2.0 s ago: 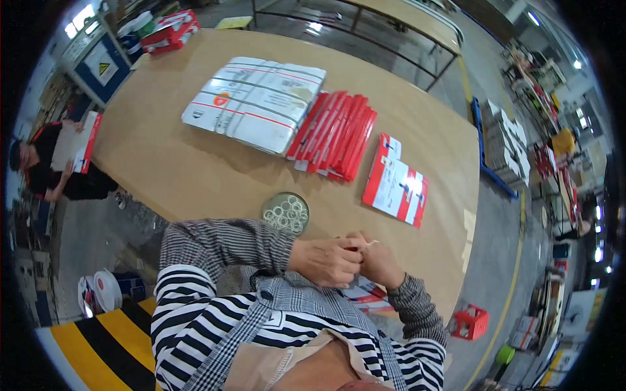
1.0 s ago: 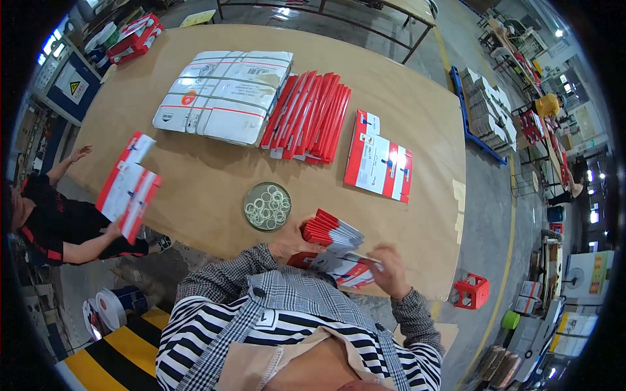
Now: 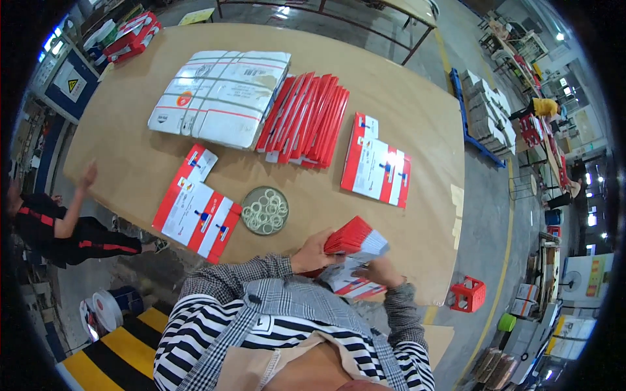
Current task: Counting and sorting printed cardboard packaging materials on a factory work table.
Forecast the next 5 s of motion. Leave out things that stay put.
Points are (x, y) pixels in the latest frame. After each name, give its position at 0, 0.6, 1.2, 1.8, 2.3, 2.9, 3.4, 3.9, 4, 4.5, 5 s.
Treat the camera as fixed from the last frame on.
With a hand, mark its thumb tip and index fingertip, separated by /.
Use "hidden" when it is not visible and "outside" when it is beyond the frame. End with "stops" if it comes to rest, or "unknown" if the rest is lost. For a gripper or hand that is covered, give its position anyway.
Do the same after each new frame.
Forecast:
bundle of red and white flat cartons: (352, 258) (330, 257) (331, 251) (327, 257) (292, 270) (272, 242) (236, 221) (185, 197) (171, 199) (189, 188) (182, 186)
left hand: (345, 261)/(348, 236) (331, 211)/(317, 216) (323, 246)/(309, 232) (317, 269)/(300, 244) (296, 267)/(294, 239) (189, 210)/(178, 194) (187, 211)/(178, 199) (175, 218)/(171, 212) (164, 218)/(162, 214) (175, 219)/(170, 202) (163, 202)/(155, 188)
right hand: (358, 270)/(360, 253) (327, 187)/(331, 189) (331, 186)/(335, 186) (333, 184)/(336, 185) (317, 264)/(311, 236) (334, 251)/(338, 232) (296, 239)/(302, 224) (229, 211)/(230, 205) (209, 209)/(210, 204) (223, 205)/(226, 201) (215, 195)/(228, 199)

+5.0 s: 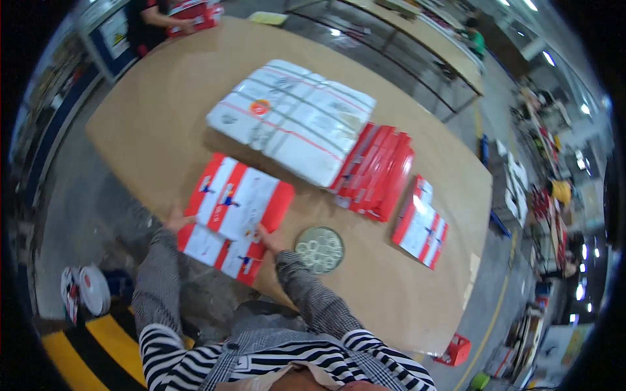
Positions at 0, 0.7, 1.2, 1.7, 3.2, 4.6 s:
bundle of red and white flat cartons: (390, 176) (390, 176) (387, 179) (411, 177) (399, 321) (401, 310)
left hand: (207, 210)/(198, 192) (371, 224)/(361, 198) (365, 206)/(353, 174) (364, 201)/(354, 169) (375, 338)/(394, 299) (389, 330)/(396, 317)
right hand: (270, 222)/(278, 228) (391, 213)/(389, 210) (378, 186)/(378, 187) (408, 193)/(412, 188) (393, 339)/(397, 308) (378, 329)/(379, 319)

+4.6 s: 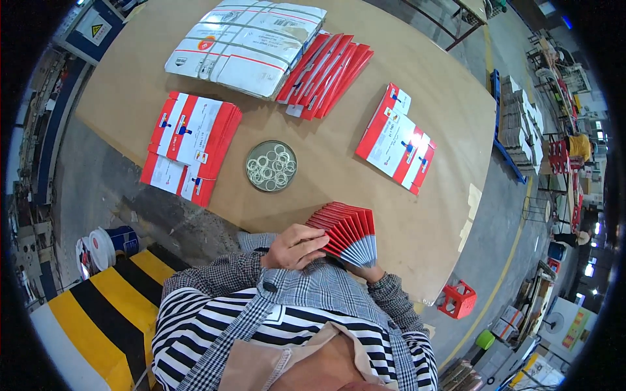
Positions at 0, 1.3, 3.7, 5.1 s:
bundle of red and white flat cartons: (344, 233) (347, 236) (309, 241) (331, 247)
left hand: (324, 257)/(327, 240) (328, 253)/(329, 232) (303, 244)/(308, 225) (318, 255)/(329, 233)
right hand: (336, 258)/(337, 245) (334, 256)/(336, 242) (296, 159)/(299, 161) (301, 162)/(301, 162)

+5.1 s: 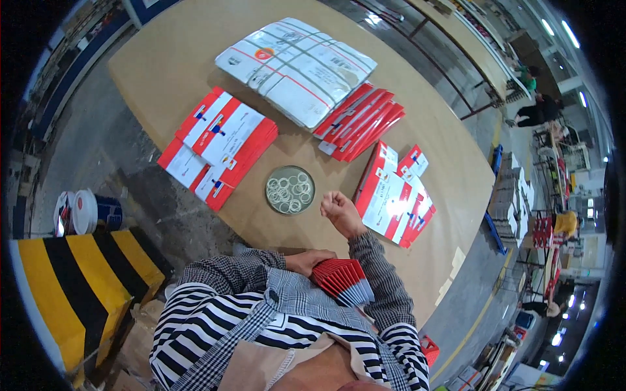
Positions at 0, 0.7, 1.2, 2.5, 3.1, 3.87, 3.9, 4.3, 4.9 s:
bundle of red and white flat cartons: (342, 281) (356, 268) (356, 280) (353, 285) (357, 284) (357, 295) (355, 293) (355, 290) (354, 301)
pale rubber band: (328, 203) (400, 269) (367, 265) hidden hidden hidden hidden hidden hidden
left hand: (323, 285)/(337, 268) (337, 275)/(363, 253) (348, 274)/(365, 250) (346, 281)/(369, 261) (344, 286)/(360, 265) (345, 304)/(367, 283) (346, 301)/(367, 279) (351, 304)/(374, 278) (394, 290)/(390, 276)
right hand: (330, 199)/(329, 199) (373, 284)/(394, 236) (349, 276)/(357, 252) (372, 288)/(377, 263) (373, 312)/(378, 307) (349, 303)/(358, 288) (348, 302)/(356, 287) (350, 300)/(357, 292) (406, 264)/(405, 265)

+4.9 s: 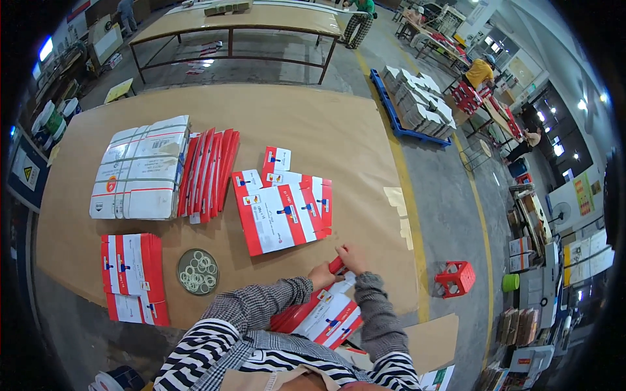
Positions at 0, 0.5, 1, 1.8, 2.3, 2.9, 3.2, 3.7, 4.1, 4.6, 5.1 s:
bundle of red and white flat cartons: (323, 315) (320, 322) (320, 323) (318, 315) (324, 314) (251, 277) (156, 271) (151, 282) (141, 277) stops
thin stack of red and white flat cartons: (298, 187) (298, 187) (298, 187) (298, 187) (298, 187) (298, 187) (298, 187) (298, 187) (298, 187) (301, 205) (301, 215)
a few red and white flat cartons: (277, 215) (277, 215) (277, 215) (277, 215) (277, 215) (277, 215) (277, 215) (277, 215) (286, 216) (298, 207) (299, 217)
left hand: (347, 280)/(336, 271) (329, 273)/(321, 270) (324, 286)/(314, 275) (300, 323)/(292, 302) (301, 322)/(295, 300) (234, 296)/(226, 275) (144, 303)/(143, 295) (135, 301)/(132, 301) (231, 246)/(230, 244) (272, 197)/(263, 191) (294, 210)/(285, 203)
right hand: (340, 250)/(343, 251) (334, 251)/(335, 260) (338, 251)/(340, 253) (341, 252)/(342, 251) (344, 248)/(345, 247) (253, 240)/(263, 208) (244, 248)/(244, 238) (272, 255)/(273, 251) (296, 234)/(299, 230) (332, 216)/(341, 213) (340, 230)/(351, 221)

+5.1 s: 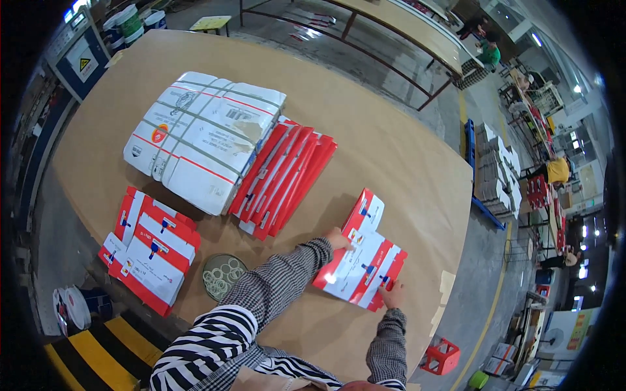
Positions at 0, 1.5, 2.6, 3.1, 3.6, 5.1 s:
thin stack of red and white flat cartons: (362, 262) (308, 332) (329, 351) (341, 365) (342, 381) (292, 386)
a few red and white flat cartons: (359, 264) (306, 332) (327, 347) (338, 362) (339, 376) (291, 382)
bundle of red and white flat cartons: (292, 182) (314, 180) (390, 260) (377, 354) (360, 363) (300, 374)
left hand: (359, 256)/(353, 241) (307, 324)/(304, 314) (318, 329)/(327, 325) (369, 344)/(415, 338) (314, 349)/(328, 327) (265, 390)/(296, 347)
right hand: (389, 293)/(402, 288) (316, 193)/(323, 187) (431, 283)/(435, 274) (386, 359)/(395, 339) (388, 370)/(376, 337) (303, 389)/(309, 356)

